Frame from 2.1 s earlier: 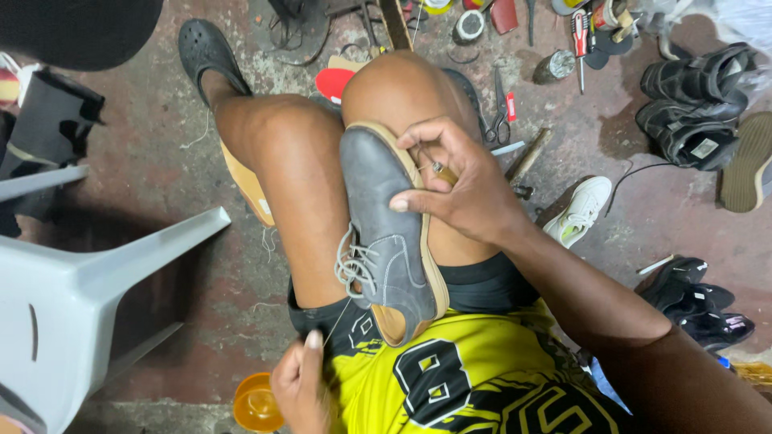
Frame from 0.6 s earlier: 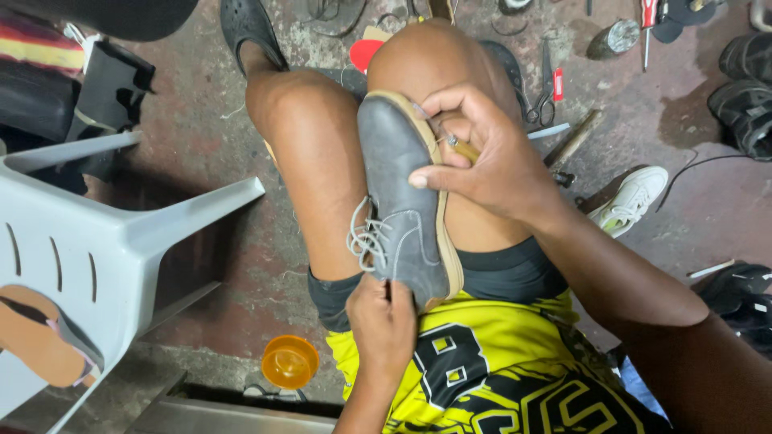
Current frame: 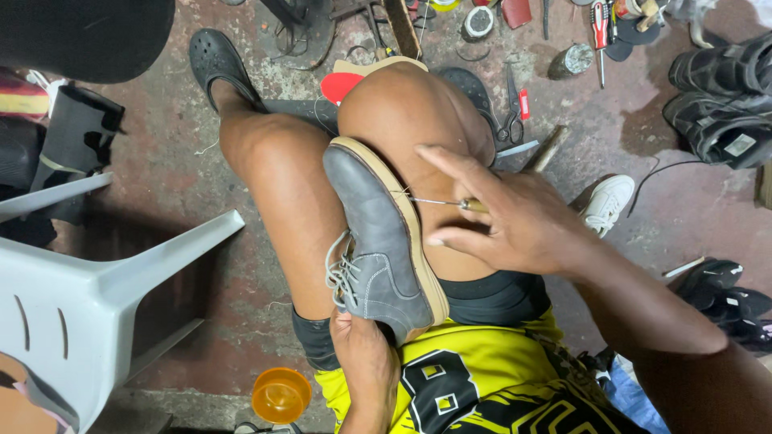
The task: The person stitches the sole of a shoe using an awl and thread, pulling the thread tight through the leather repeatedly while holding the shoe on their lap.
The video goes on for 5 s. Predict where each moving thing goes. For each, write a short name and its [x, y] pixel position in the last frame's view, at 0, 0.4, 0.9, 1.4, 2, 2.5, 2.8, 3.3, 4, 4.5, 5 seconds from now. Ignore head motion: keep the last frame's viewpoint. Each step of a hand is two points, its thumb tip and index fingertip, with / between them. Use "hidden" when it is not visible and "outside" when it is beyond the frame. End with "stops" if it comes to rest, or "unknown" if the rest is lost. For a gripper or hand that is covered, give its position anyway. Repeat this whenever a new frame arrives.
gray lace-up leather shoe with tan sole: [385, 237] [380, 234] [383, 233] [391, 244] [397, 250] [407, 248] [406, 245] [408, 249] [411, 247] stops
wooden-handled stitching awl: [470, 205] [447, 196] [444, 162] [409, 166] [632, 135] [551, 168] [520, 208] [493, 208] hidden hidden hidden
thin tan stitching thread: [402, 193] [407, 187] [402, 175] [437, 175] [465, 174] [471, 174] [436, 191] stops
left hand: [363, 287]/[375, 276] [371, 293]/[371, 281] [387, 290]/[394, 276] [394, 301]/[399, 285] [255, 296]/[210, 263] [423, 229]/[363, 130] [406, 199]/[373, 131] [405, 200]/[382, 135] [407, 192]/[391, 133] [412, 196]/[392, 137] [409, 197]/[385, 136]
right hand: [433, 245]/[426, 138] [414, 215]/[423, 190] [404, 171]/[416, 185] [372, 151]/[388, 163] [634, 91]/[624, 103] [568, 165]/[532, 165] [497, 205]/[474, 179] [476, 209]/[443, 187] [485, 224]/[442, 186] [481, 224]/[461, 184] [480, 222]/[441, 185]

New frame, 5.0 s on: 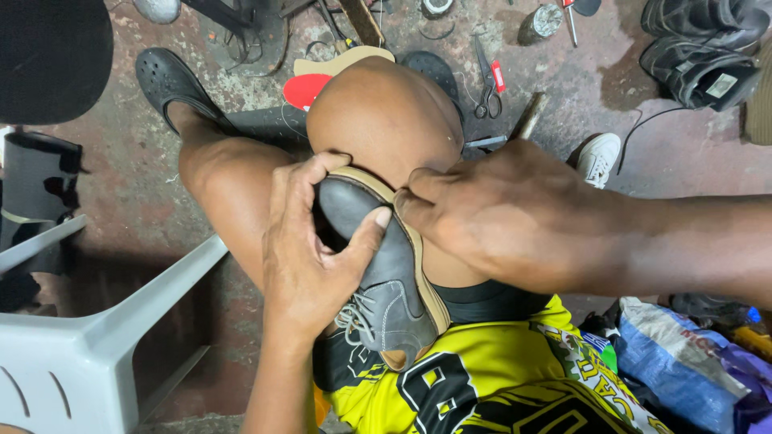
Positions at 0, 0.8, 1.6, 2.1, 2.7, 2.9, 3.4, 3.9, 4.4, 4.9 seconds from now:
gray lace-up leather shoe with tan sole: [390, 268] [389, 263] [390, 261] [377, 284] [366, 252] [363, 250] [393, 295] [410, 240] [413, 227] [388, 237]
wooden-handled stitching awl: hidden hidden hidden [413, 191] [540, 260] [540, 260] [540, 260] [540, 260] [540, 260] [529, 253]
left hand: [376, 218]/[338, 159] [370, 221]/[343, 159] [385, 215]/[350, 152] [305, 320]/[254, 268] [349, 347]/[340, 342] [353, 349]/[345, 348] outside/[342, 430] [391, 305]/[396, 296] [409, 259]/[399, 236] [402, 284]/[396, 234]
right hand: [455, 236]/[409, 200] [435, 211]/[410, 195] [435, 213]/[421, 200] [428, 232]/[402, 180] [369, 348]/[346, 329] [377, 333]/[355, 315] [373, 346]/[387, 331] [376, 343]/[382, 336] [420, 343]/[411, 318] [456, 186]/[480, 184]

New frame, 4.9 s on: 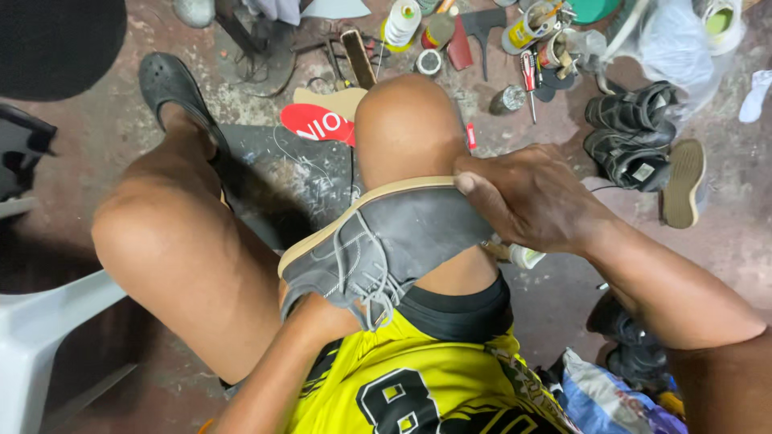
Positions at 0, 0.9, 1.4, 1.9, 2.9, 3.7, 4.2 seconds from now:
gray lace-up leather shoe with tan sole: [388, 241] [391, 240] [382, 239] [385, 238] [404, 228] [377, 266] [376, 272]
wooden-handled stitching awl: [521, 245] [505, 234] [528, 235] [538, 236] hidden hidden [502, 193]
left hand: [392, 296]/[389, 249] [383, 296]/[382, 246] [365, 295]/[360, 249] [359, 295]/[357, 246] [380, 292]/[377, 243] [391, 298]/[385, 272] [379, 319]/[383, 297]
right hand: [466, 181]/[482, 186] [486, 215]/[485, 181] [501, 236]/[491, 221] [512, 234]/[504, 218] [512, 224]/[508, 213] [481, 227]/[480, 212] [474, 219]/[525, 191]

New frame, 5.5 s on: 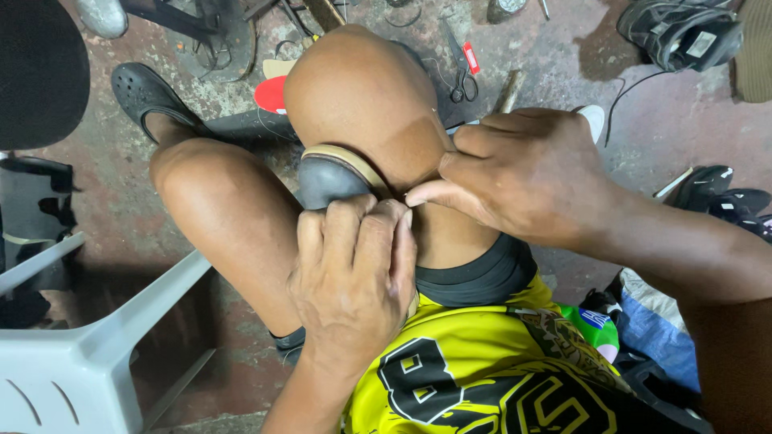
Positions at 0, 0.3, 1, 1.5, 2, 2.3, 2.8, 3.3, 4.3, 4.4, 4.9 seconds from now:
gray lace-up leather shoe with tan sole: [352, 223] [358, 226] [355, 234] [365, 246] [376, 255] [372, 256] [360, 256] [371, 226] [378, 217] [375, 257] [345, 252]
wooden-handled stitching awl: hidden [417, 194] [491, 178] [528, 108] hidden hidden hidden [448, 159] [391, 169] [387, 169] [363, 171]
thin tan stitching thread: [404, 203] [396, 205] [414, 191] [440, 160] [420, 215] [423, 211] [410, 195] [391, 192] [427, 171] [428, 170] [372, 226]
left hand: [406, 218]/[395, 206] [386, 213]/[379, 207] [398, 218]/[398, 152] [430, 229]/[393, 124] [436, 226]/[383, 125] [430, 215]/[381, 120] [354, 227]/[316, 172] [364, 351]/[337, 327] [335, 379]/[343, 386] [325, 391]/[340, 398] [353, 382]/[349, 358]
right hand: [421, 204]/[464, 176] [422, 216]/[445, 185] [451, 209]/[453, 207] [498, 109]/[508, 102] [555, 139]/[543, 98] [436, 195]/[409, 159] [416, 181]/[391, 143] [390, 198]/[387, 129] [388, 176]/[379, 137] [362, 203]/[346, 152] [328, 211]/[313, 154]

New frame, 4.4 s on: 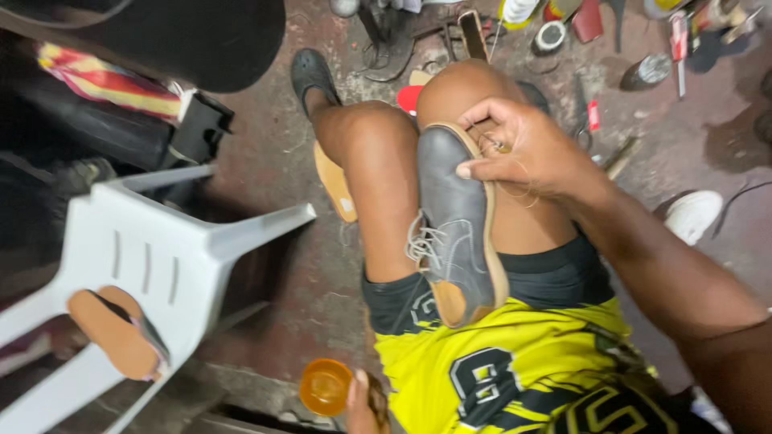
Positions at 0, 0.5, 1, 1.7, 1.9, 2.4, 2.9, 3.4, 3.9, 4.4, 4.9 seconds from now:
gray lace-up leather shoe with tan sole: [458, 224] [438, 207] [439, 217] [431, 221] [434, 221] [439, 226] [444, 234] [432, 203] [433, 209] [423, 209] [430, 208]
wooden-handled stitching awl: [497, 145] [483, 134] [484, 151] [501, 157] [527, 130] [445, 132] [587, 140] [682, 146] [770, 228] [740, 182] [693, 113]
thin tan stitching thread: [521, 171] [483, 167] [466, 154] [458, 157] [463, 128] [396, 172] [426, 121] [502, 120] [494, 158] stops
left hand: [355, 361]/[367, 373] [407, 327]/[412, 302] [414, 273]/[424, 273] [417, 263]/[415, 249] [422, 276]/[427, 261] [432, 254]/[446, 251] [419, 299]/[433, 292] [363, 192]/[332, 152] [405, 142]/[407, 127] [391, 144]/[397, 132] [410, 142]/[416, 117]
right hand: [468, 167]/[466, 124] [444, 160]/[445, 114] [453, 180]/[450, 111] [465, 164]/[477, 158] [487, 133]/[500, 145] [413, 126]/[435, 140] [479, 84]/[481, 102] [656, 158]/[659, 133] outside/[749, 209] [738, 223]/[725, 222] [678, 133]/[674, 107]

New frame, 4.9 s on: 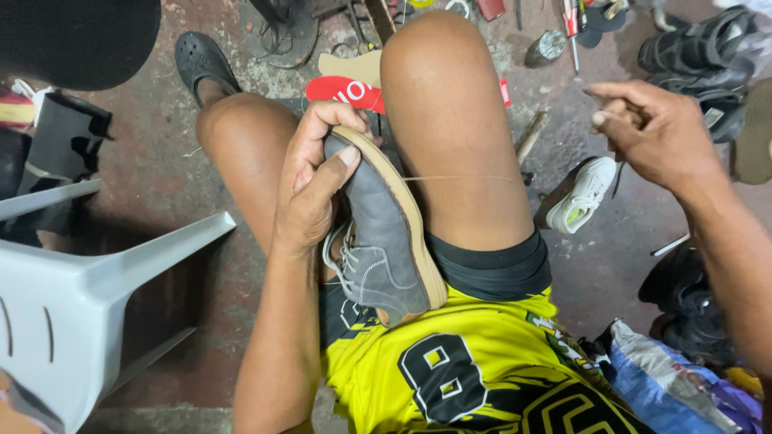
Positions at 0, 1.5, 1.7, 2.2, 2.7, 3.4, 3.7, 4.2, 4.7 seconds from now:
gray lace-up leather shoe with tan sole: [385, 229] [398, 225] [404, 227] [406, 225] [410, 221] [407, 215] [407, 214] [404, 193] [412, 206]
wooden-handled stitching awl: [609, 106] hidden hidden hidden [467, 198] [475, 181] [479, 173] [485, 158] [512, 128]
thin tan stitching thread: [456, 177] [456, 177] [456, 177] [456, 177] [456, 177] [456, 177] [427, 214] [386, 265] [354, 305]
left hand: [355, 159]/[358, 130] [426, 176]/[430, 152] [436, 177]/[436, 151] [427, 180]/[432, 153] [426, 183]/[436, 156] [433, 195]/[441, 152] [436, 196]/[441, 150] [342, 294]/[315, 258] [350, 316]/[343, 317]
right hand: [599, 125]/[593, 101] [517, 229]/[472, 183] [503, 227]/[469, 184] [506, 213]/[462, 183] [499, 199]/[469, 181] [497, 198]/[462, 182] [479, 204]/[457, 193] [480, 202]/[475, 154] [392, 291]/[383, 271]

